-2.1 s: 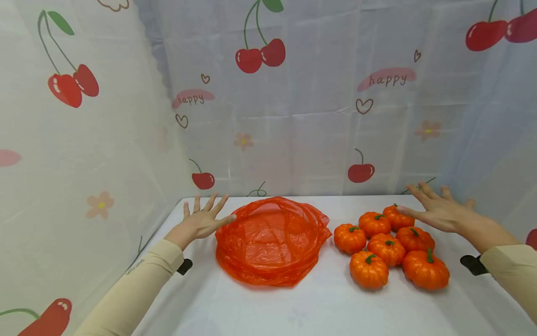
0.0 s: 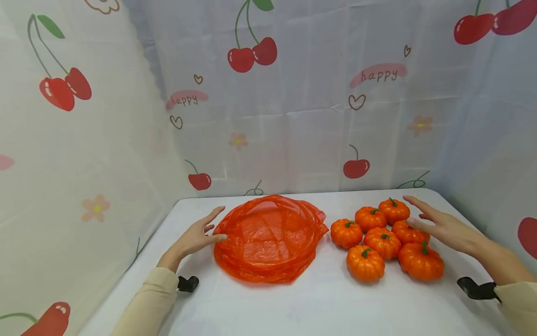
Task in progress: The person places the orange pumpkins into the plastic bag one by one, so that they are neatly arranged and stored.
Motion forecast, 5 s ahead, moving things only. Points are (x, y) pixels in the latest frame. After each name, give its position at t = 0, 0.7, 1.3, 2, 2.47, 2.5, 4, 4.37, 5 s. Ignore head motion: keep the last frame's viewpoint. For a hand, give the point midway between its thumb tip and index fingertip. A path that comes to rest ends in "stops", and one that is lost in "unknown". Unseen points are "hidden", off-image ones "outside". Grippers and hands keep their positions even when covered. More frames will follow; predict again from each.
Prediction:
small orange pumpkin: (420, 261) (420, 261) (420, 261) (420, 262) (420, 262) (420, 262) (396, 230) (376, 221) (341, 214)
left hand: (228, 222) (229, 231) (229, 239) (230, 243) stops
right hand: (408, 208) (423, 218) (428, 236) (425, 253) (425, 257) (425, 257) (402, 227) (380, 219) (345, 211)

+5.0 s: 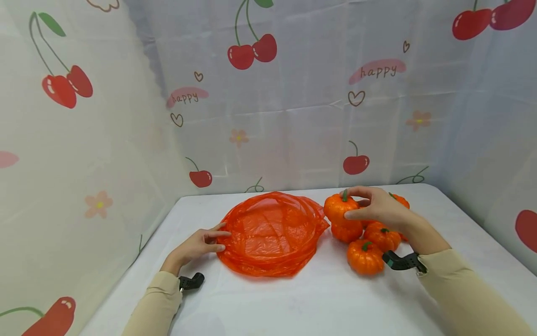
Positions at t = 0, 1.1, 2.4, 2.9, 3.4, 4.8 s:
small orange pumpkin: (341, 209) (282, 194) (247, 211) (249, 215) (243, 218) (244, 218)
right hand: (345, 206) (285, 192) (249, 210) (249, 215) (248, 214) (273, 211)

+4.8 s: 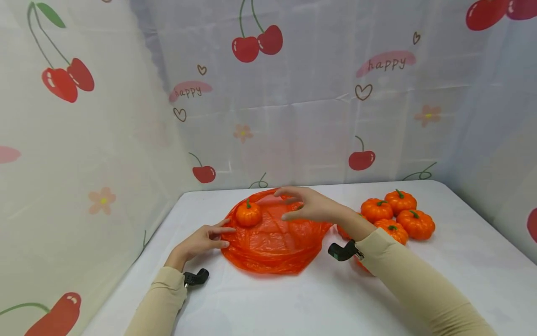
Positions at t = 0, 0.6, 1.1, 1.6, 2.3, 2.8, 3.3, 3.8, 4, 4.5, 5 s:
small orange pumpkin: (362, 265) (362, 265) (362, 265) (362, 265) (362, 265) (372, 256) (366, 264) (366, 265) (366, 264) (364, 260) (351, 243)
right hand: (279, 208) (306, 220) (332, 229) (354, 230) (368, 237) (370, 243) (368, 254) (369, 262) (369, 262) (368, 256) (356, 241)

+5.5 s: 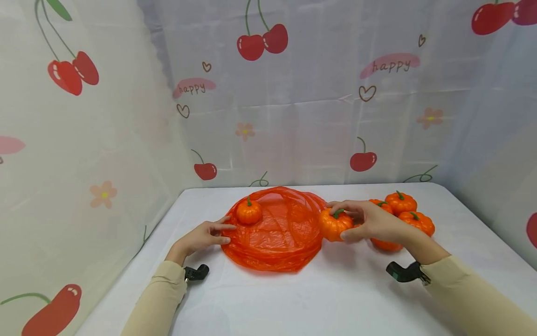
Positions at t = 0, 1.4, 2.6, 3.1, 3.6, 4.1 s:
small orange pumpkin: (336, 225) (282, 197) (271, 202) stops
right hand: (337, 226) (282, 199) (270, 204) (271, 207) (273, 206) (279, 208)

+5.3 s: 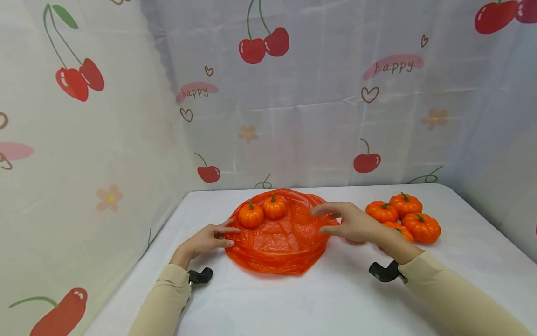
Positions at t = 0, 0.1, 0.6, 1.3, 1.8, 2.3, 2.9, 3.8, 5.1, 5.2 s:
small orange pumpkin: (421, 228) (421, 228) (421, 228) (421, 228) (421, 228) (421, 228) (423, 229) (425, 224) (390, 199) (387, 197)
right hand: (318, 224) (321, 225) (338, 228) (370, 224) (398, 212) (416, 211) (421, 221) (423, 221) (389, 196) (385, 195)

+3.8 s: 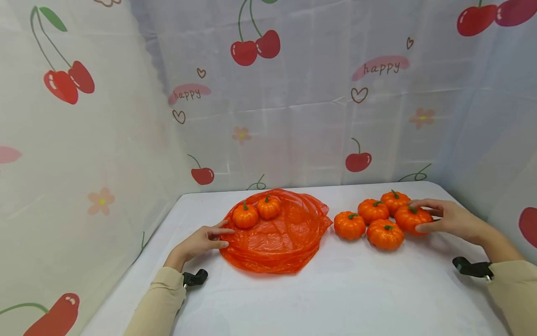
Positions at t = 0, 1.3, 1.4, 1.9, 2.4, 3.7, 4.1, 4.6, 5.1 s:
small orange pumpkin: (414, 219) (380, 196) (377, 194) (350, 189) (322, 188) (288, 198) (289, 201) (290, 206) (292, 207)
right hand: (413, 217) (380, 194) (376, 193) (350, 188) (322, 187) (287, 198) (289, 202) (289, 207) (294, 204)

